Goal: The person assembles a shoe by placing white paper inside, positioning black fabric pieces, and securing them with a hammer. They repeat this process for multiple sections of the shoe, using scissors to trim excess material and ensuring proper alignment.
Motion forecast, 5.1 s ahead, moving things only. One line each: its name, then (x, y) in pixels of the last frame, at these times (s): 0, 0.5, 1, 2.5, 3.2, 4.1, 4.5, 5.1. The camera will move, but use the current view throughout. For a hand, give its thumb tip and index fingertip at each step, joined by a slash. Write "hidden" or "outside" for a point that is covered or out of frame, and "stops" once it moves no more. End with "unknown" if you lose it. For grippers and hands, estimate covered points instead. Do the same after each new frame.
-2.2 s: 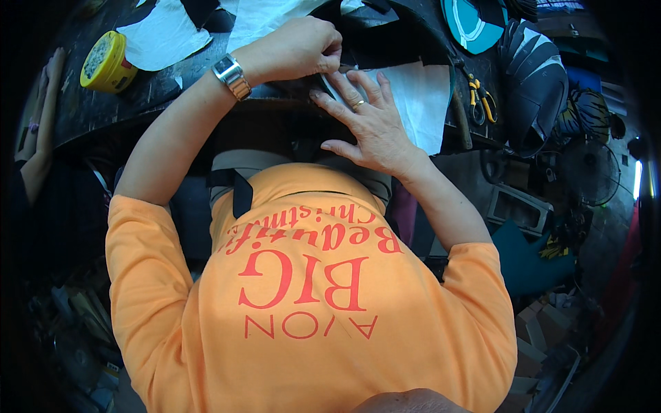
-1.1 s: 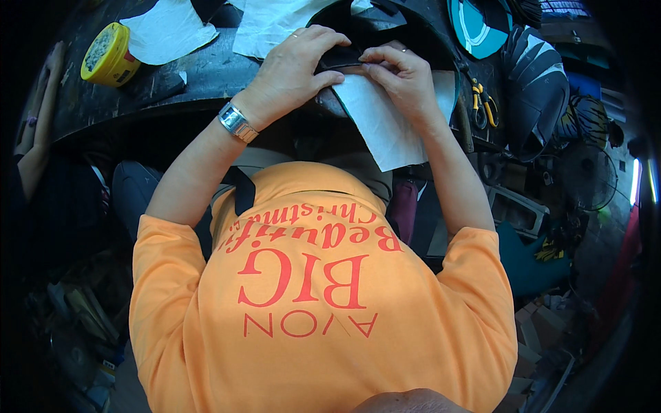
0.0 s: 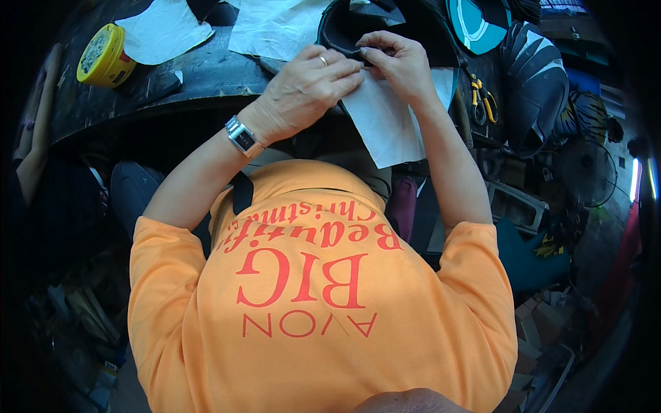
black shoe upper with white lining: (388, 62) (385, 62) (386, 62) (379, 61) (377, 58) (379, 61) (375, 65) (353, 77)
claw hammer with wooden handle: (461, 100) (461, 100) (461, 100) (457, 90) (383, 84) (406, 96) (386, 45) (432, 72)
left hand: (339, 86)/(362, 72) (325, 88)/(357, 67) (320, 96)/(330, 66) (343, 18)/outside (341, 7)/outside (373, 16)/outside outside (385, 5)/outside
right hand: (363, 50)/(359, 42) (364, 59)/(359, 49) (355, 86)/(352, 62) (451, 91)/(459, 72) (390, 109)/(389, 80) (403, 118)/(407, 88) (386, 62)/(391, 34) (409, 107)/(421, 70)

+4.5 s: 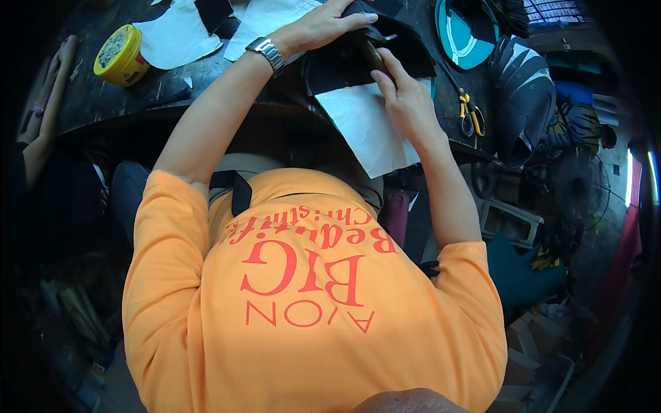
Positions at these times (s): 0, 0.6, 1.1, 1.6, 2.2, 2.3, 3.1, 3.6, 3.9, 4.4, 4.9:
black shoe upper with white lining: (367, 81) (347, 92) (355, 90) (349, 96) (348, 98) (348, 97) (377, 92) (381, 95) (381, 96) (378, 96) (367, 92)
claw hammer with wooden handle: (377, 62) (419, 85) (391, 70) (408, 112) (413, 85) (415, 88) (407, 120) (386, 107) (390, 92) (414, 89) (454, 138)
left hand: (370, 19)/outside (376, 24)/(365, 14) (402, 22)/(378, 15) (412, 34)/(384, 16) (417, 47)/(390, 31) (413, 48)/(391, 31) (352, 55)/(364, 17) (332, 62)/(353, 25) (338, 70)/(343, 33) (331, 72)/(337, 37) (323, 57)/(320, 51)
right hand: (377, 77)/(381, 51) (397, 117)/(408, 83) (392, 90)/(397, 62) (405, 134)/(419, 102) (408, 107)/(420, 81) (412, 110)/(425, 84) (403, 141)/(417, 113) (386, 132)/(393, 98) (392, 116)/(399, 80) (413, 110)/(425, 81) (437, 157)/(451, 140)

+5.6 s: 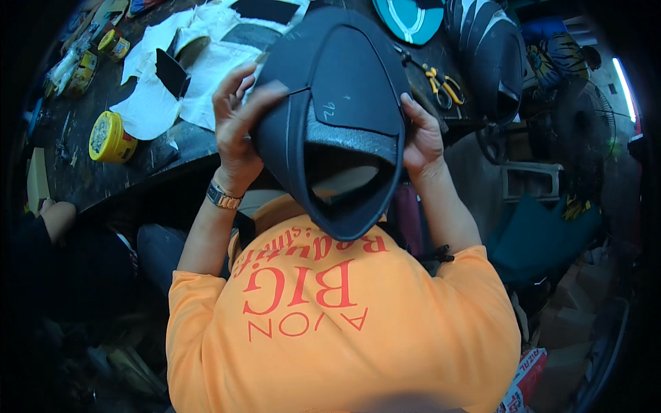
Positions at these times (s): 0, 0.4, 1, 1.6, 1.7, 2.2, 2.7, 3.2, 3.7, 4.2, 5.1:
black shoe upper with white lining: (335, 116) (322, 142) (322, 144) (319, 143) (321, 140) (323, 135) (320, 133) (318, 135) (318, 139) (312, 113) (361, 144)
left hand: (286, 114)/(270, 74) (263, 133)/(283, 127) (257, 142)/(277, 130) (258, 140)/(277, 129) (261, 138)/(280, 127) (261, 134)/(279, 120) (256, 141)/(273, 120) (252, 148)/(269, 124) (253, 144)/(271, 124) (248, 115)/(273, 102) (302, 97)/(323, 107)
right hand: (411, 93)/(383, 85) (381, 119)/(361, 109) (382, 141)/(363, 116) (377, 143)/(358, 120) (380, 142)/(360, 119) (386, 142)/(368, 112) (390, 147)/(371, 113) (385, 151)/(368, 124) (385, 150)/(367, 120) (388, 121)/(391, 82) (458, 107)/(420, 91)

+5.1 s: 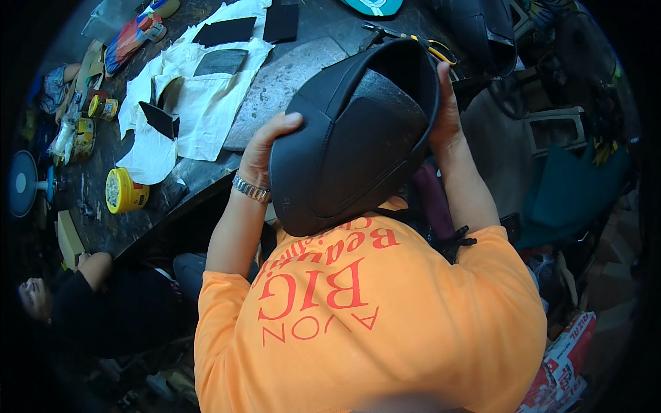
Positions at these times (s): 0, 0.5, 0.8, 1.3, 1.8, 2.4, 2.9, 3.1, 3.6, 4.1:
black shoe upper with white lining: (353, 136) (330, 101) (329, 107) (331, 116) (330, 120) (326, 124) (330, 122) (329, 123) (330, 122) (327, 118)
left hand: (280, 107)/(307, 109) (277, 107)/(287, 100) (269, 112)/(286, 103) (266, 114)/(289, 105) (261, 120)/(290, 107) (259, 121)/(288, 107) (255, 122)/(288, 106) (256, 123)/(290, 107) (258, 125)/(291, 110) (299, 150)/(305, 124)
right hand: (445, 69)/(402, 64) (382, 114)/(368, 95) (384, 108)/(366, 97) (387, 102)/(367, 97) (388, 100)/(365, 100) (388, 100)/(362, 100) (398, 103)/(364, 102) (395, 103)/(361, 103) (393, 103)/(362, 103) (387, 135)/(365, 106)

